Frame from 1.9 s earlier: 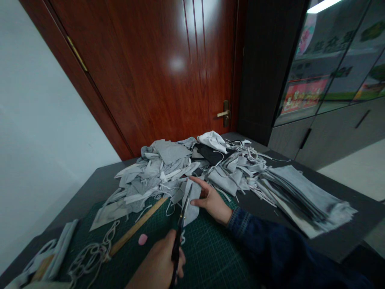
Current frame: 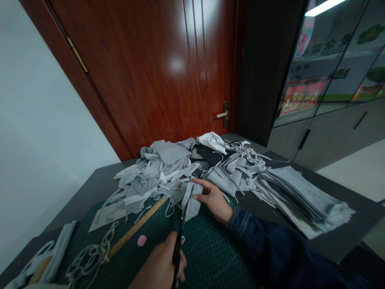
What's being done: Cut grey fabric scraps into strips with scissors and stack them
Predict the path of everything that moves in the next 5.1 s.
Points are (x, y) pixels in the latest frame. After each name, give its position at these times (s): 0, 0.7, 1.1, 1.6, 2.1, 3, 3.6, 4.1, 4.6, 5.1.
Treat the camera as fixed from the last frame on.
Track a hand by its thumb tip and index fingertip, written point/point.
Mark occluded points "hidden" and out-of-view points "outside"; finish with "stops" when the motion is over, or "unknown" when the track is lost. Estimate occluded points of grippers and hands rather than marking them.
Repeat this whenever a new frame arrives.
black and gold scissors: (183, 218) (182, 219) (182, 219) (182, 218) (183, 220) (182, 220) (181, 216) (185, 218) (186, 218) (173, 200)
left hand: (185, 247)/(186, 250) (183, 246)/(185, 246) (186, 242)/(187, 245) (182, 248)/(185, 241) (181, 250)/(183, 247) (185, 246)/(187, 245) (182, 234)/(184, 240) (188, 250)/(188, 236) (193, 242)/(191, 235) (172, 221)/(174, 211)
right hand: (192, 198)/(190, 181) (190, 203)/(188, 181) (190, 207)/(188, 179) (193, 193)/(191, 182) (196, 199)/(190, 186) (195, 203)/(190, 178) (196, 196)/(197, 186) (194, 192)/(198, 192) (193, 193)/(198, 193) (197, 185)/(200, 185)

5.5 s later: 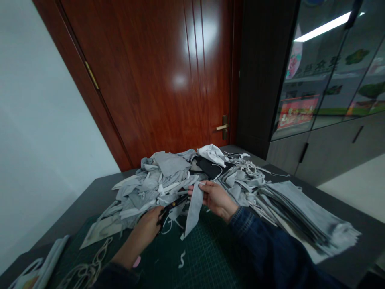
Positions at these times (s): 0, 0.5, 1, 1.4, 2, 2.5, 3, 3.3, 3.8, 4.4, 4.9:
short grey fabric strip: (194, 208) (193, 192) (184, 196) (186, 199) (264, 183) (297, 200) (291, 197) stops
wide grey fabric scrap: (171, 164) (171, 164) (171, 164) (171, 164) (171, 164) (171, 164) (171, 164) (171, 164) (171, 164) (173, 168) (167, 181)
left hand: (157, 224)/(167, 213) (190, 206)/(190, 206) (180, 191)/(176, 200) (183, 196)/(186, 197) (268, 184)/(261, 184) (293, 193)/(290, 186) (290, 193)/(284, 177) (218, 186)/(221, 179) (167, 170)/(166, 167) (169, 186)/(172, 183) (151, 186)/(150, 188)
right hand: (196, 185)/(198, 185) (200, 170)/(202, 168) (191, 179)/(191, 180) (183, 194)/(183, 190) (281, 183)/(282, 181) (308, 208)/(301, 203) (285, 214)/(290, 202) (223, 204)/(216, 203) (191, 217)/(182, 217) (194, 214)/(187, 216) (193, 212)/(188, 214)

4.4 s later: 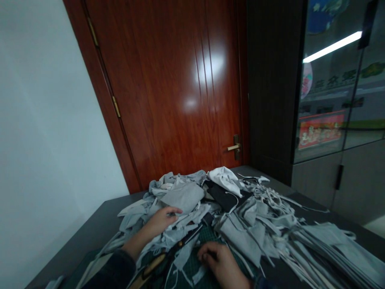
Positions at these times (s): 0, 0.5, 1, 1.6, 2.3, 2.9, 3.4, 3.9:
wide grey fabric scrap: (183, 198) (176, 218) (183, 224) (183, 224) (183, 224) hidden hidden hidden
left hand: (179, 218)/(182, 213) (159, 215)/(158, 218) (190, 210)/(194, 200) (174, 191)/(183, 184) (184, 220)/(186, 211) (174, 200)/(177, 202) (173, 200)/(173, 191) (172, 208)/(171, 206)

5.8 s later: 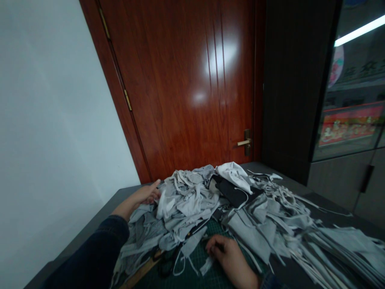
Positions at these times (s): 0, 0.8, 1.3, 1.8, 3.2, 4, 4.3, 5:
L-shaped grey fabric piece: (161, 189) (169, 177) (172, 169) (206, 251) (205, 275) (205, 232) (204, 229) (197, 239)
left hand: (164, 184)/(158, 195) (171, 168)/(169, 166) (176, 166)/(174, 150) (194, 238)/(204, 213) (171, 201)/(176, 200) (196, 235)/(195, 238) (195, 231)/(194, 233) (182, 224)/(193, 222)
right hand: (214, 252)/(207, 254) (212, 251)/(206, 254) (209, 243)/(206, 246) (221, 220)/(203, 241) (218, 229)/(216, 231) (239, 202)/(227, 211) (224, 228)/(217, 215) (219, 232)/(221, 234)

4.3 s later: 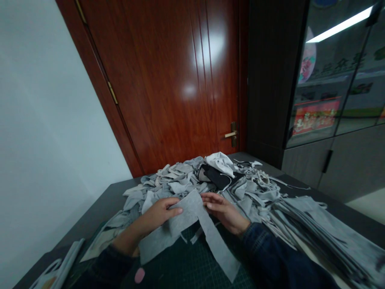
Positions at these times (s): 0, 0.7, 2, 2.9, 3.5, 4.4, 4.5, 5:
L-shaped grey fabric piece: (191, 208) (186, 217) (200, 189) (187, 232) (173, 207) (178, 246) (177, 247) (187, 250)
left hand: (183, 210)/(184, 212) (173, 206)/(182, 203) (136, 244)/(139, 245) (179, 237)/(180, 232) (164, 214)/(161, 211) (134, 240)/(137, 243) (128, 253)/(132, 255) (139, 279)/(138, 278)
right hand: (208, 205)/(203, 196) (204, 208)/(206, 210) (203, 185)/(211, 187) (185, 255)/(190, 237) (216, 188)/(215, 176) (193, 259)/(184, 258) (194, 258)/(179, 255) (197, 259)/(183, 249)

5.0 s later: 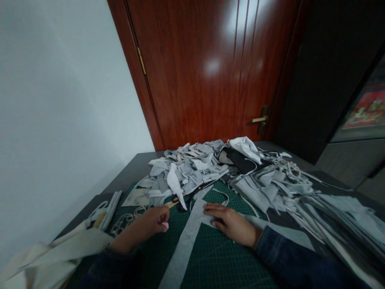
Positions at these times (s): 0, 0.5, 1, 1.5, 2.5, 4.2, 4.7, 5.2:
black and gold scissors: (191, 194) (191, 194) (191, 194) (191, 194) (191, 194) (184, 200) (184, 217) (185, 237)
pink tailor's chalk: (165, 226) (207, 202) (209, 202) (208, 204) (201, 216) hidden (167, 224) (167, 224)
left hand: (166, 227)/(165, 226) (206, 202)/(209, 205) (206, 201)/(210, 203) (206, 203)/(209, 205) (199, 217)/(201, 220) (180, 228)/(183, 222) unknown
right hand: (214, 224)/(202, 214) (215, 238)/(206, 216) (214, 238)/(209, 212) (213, 237)/(209, 210) (214, 237)/(210, 213) (217, 225)/(212, 207) (218, 222)/(211, 209) (214, 232)/(214, 208)

